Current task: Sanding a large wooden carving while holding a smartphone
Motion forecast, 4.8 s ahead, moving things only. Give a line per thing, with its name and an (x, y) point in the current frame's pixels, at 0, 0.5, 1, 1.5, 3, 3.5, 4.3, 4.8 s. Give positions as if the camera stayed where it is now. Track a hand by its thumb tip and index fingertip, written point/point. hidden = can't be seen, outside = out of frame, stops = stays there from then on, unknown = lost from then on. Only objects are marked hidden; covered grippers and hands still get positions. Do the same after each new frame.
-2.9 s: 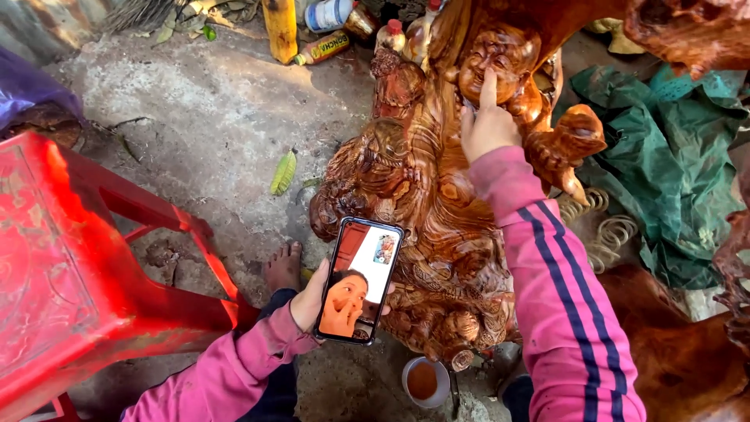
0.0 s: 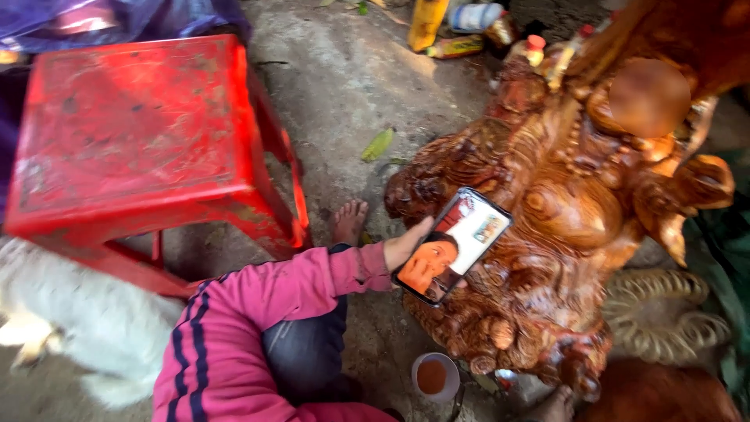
black smartphone: (452, 245) (441, 251) (433, 254) (409, 257) (418, 250) (407, 253) stops
folded piece of sandpaper: hidden (611, 409) (457, 343) (457, 343) (421, 390) (563, 295) (533, 248) (544, 253)
left hand: (430, 217)/(456, 238) (422, 220)/(460, 244) (419, 221)/(457, 245) (387, 225)/(416, 239) (397, 217)/(439, 240) (388, 219)/(431, 249) (384, 221)/(424, 249) (389, 218)/(430, 243)
right hand: (538, 403)/(534, 393) (717, 394)/(653, 398) (570, 326)/(606, 352) (550, 345)/(590, 357) (419, 391)/(412, 379) (558, 305)/(564, 298) (538, 257)/(534, 254) (545, 261)/(538, 252)

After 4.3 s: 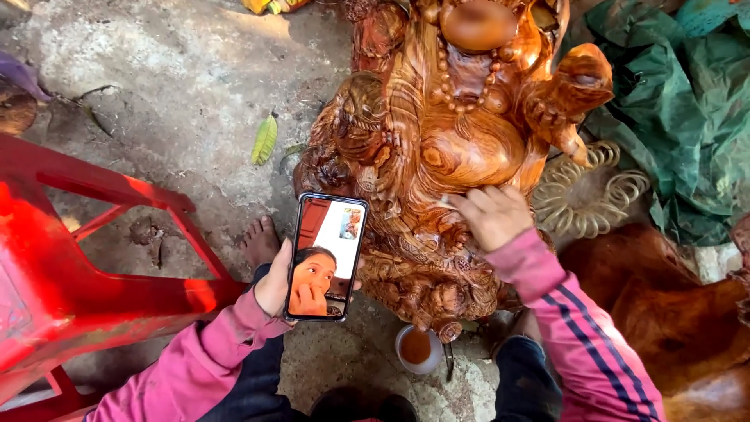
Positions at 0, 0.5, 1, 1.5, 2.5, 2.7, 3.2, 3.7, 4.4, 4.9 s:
folded piece of sandpaper: (446, 203) (458, 207) (470, 208) (472, 207) (462, 216) (449, 216) (481, 218) (463, 220) (466, 216) (460, 210)
right hand: (460, 204)/(456, 201) (467, 207)/(458, 200) (485, 204)/(473, 201) (482, 206)/(471, 202) (477, 215)/(463, 214) (469, 211)/(452, 209) (492, 220)/(470, 212) (482, 221)/(465, 213) (480, 216)/(467, 208) (478, 215)/(463, 205)

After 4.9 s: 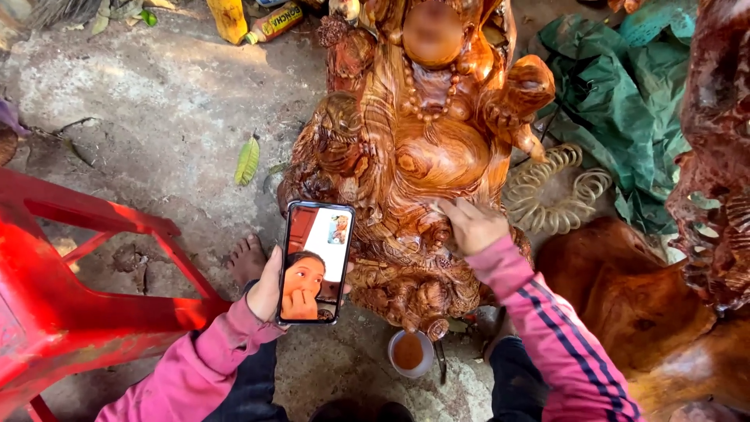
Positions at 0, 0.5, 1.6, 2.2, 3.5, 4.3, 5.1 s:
folded piece of sandpaper: (436, 207) (420, 202) (437, 194) (431, 193) (449, 194) stops
left hand: (274, 241)/(334, 249) (275, 239)/(334, 242) (260, 247)/(321, 249) (260, 247)/(328, 258) (270, 242)/(332, 253) stops
right hand: (453, 212)/(440, 205) (438, 203)/(426, 199) (439, 194)/(449, 200) (439, 193)/(449, 205) (448, 199)/(461, 204) (445, 200)/(460, 210) (449, 201)/(466, 211)

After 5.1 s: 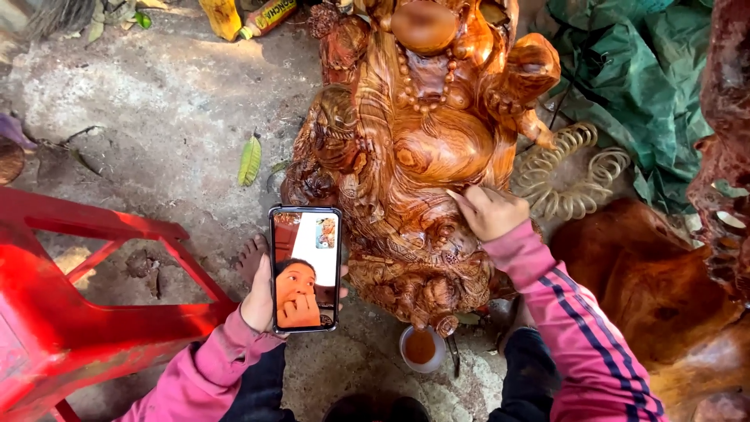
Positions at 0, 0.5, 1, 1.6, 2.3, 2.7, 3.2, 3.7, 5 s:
black smartphone: (305, 270) (303, 266) (301, 264) (312, 263) (316, 265) (317, 259) (316, 262) stops
folded piece of sandpaper: (452, 195) (451, 190) (538, 177) (513, 177) (474, 205) (480, 198) (486, 182) (483, 197) (485, 188)
left hand: (264, 247)/(328, 245) (261, 247)/(324, 238) (258, 247)/(321, 239) (275, 243)/(336, 245) (277, 241)/(336, 240) (276, 236)/(341, 246) (278, 238)/(336, 240) (273, 242)/(334, 240) (280, 243)/(333, 237)
right hand: (450, 195)/(469, 206) (450, 192)/(470, 204) (523, 179)/(548, 188) (509, 182)/(512, 187) (473, 177)/(479, 184) (477, 167)/(479, 176) (491, 156)/(496, 167) (487, 166)/(491, 176) (492, 158)/(499, 172)

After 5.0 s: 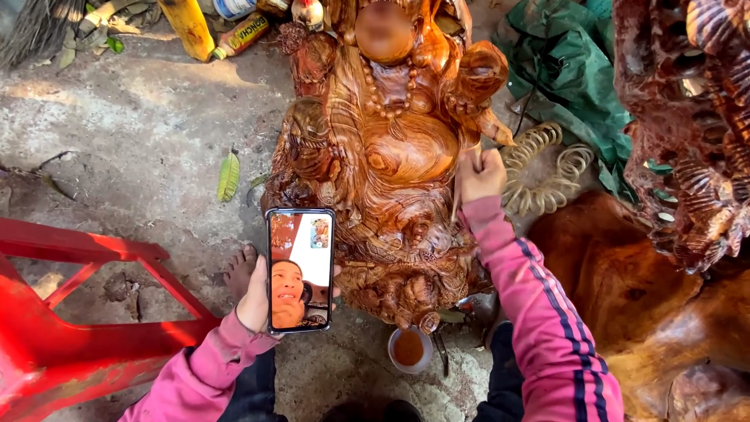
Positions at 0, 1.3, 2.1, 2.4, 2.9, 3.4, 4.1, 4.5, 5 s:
folded piece of sandpaper: (461, 185) (450, 205) (453, 183) (446, 186) (453, 188) (452, 182) (455, 181) (446, 191) (457, 190)
right hand: (464, 156)/(472, 169) (447, 173)/(450, 182) (458, 182)/(452, 176) (451, 179)/(444, 176) (460, 180)/(449, 180) (455, 179)/(448, 176) (459, 180)/(450, 178) (454, 184)/(446, 181) (458, 191)/(453, 187)

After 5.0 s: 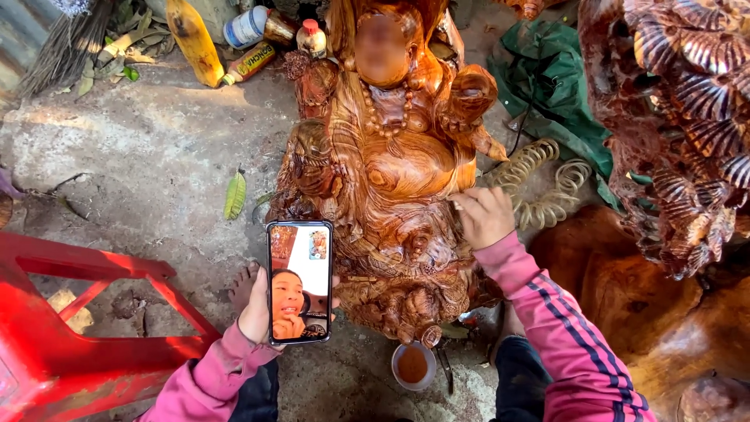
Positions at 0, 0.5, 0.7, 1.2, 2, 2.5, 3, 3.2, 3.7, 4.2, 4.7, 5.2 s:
folded piece of sandpaper: (455, 203) (455, 202) (442, 201) (468, 202) (453, 204) (438, 208) (441, 211) (433, 213) (446, 210) (449, 215) (459, 195) (440, 209)
right hand: (456, 205)/(451, 201) (451, 197)/(451, 195) (442, 199)/(440, 195) (467, 199)/(460, 198) (462, 199)/(451, 192) (441, 205)/(434, 205) (445, 206)/(438, 205) (433, 212)/(431, 207) (451, 210)/(444, 201) (456, 213)/(446, 202) (467, 202)/(452, 192) (458, 210)/(445, 198)

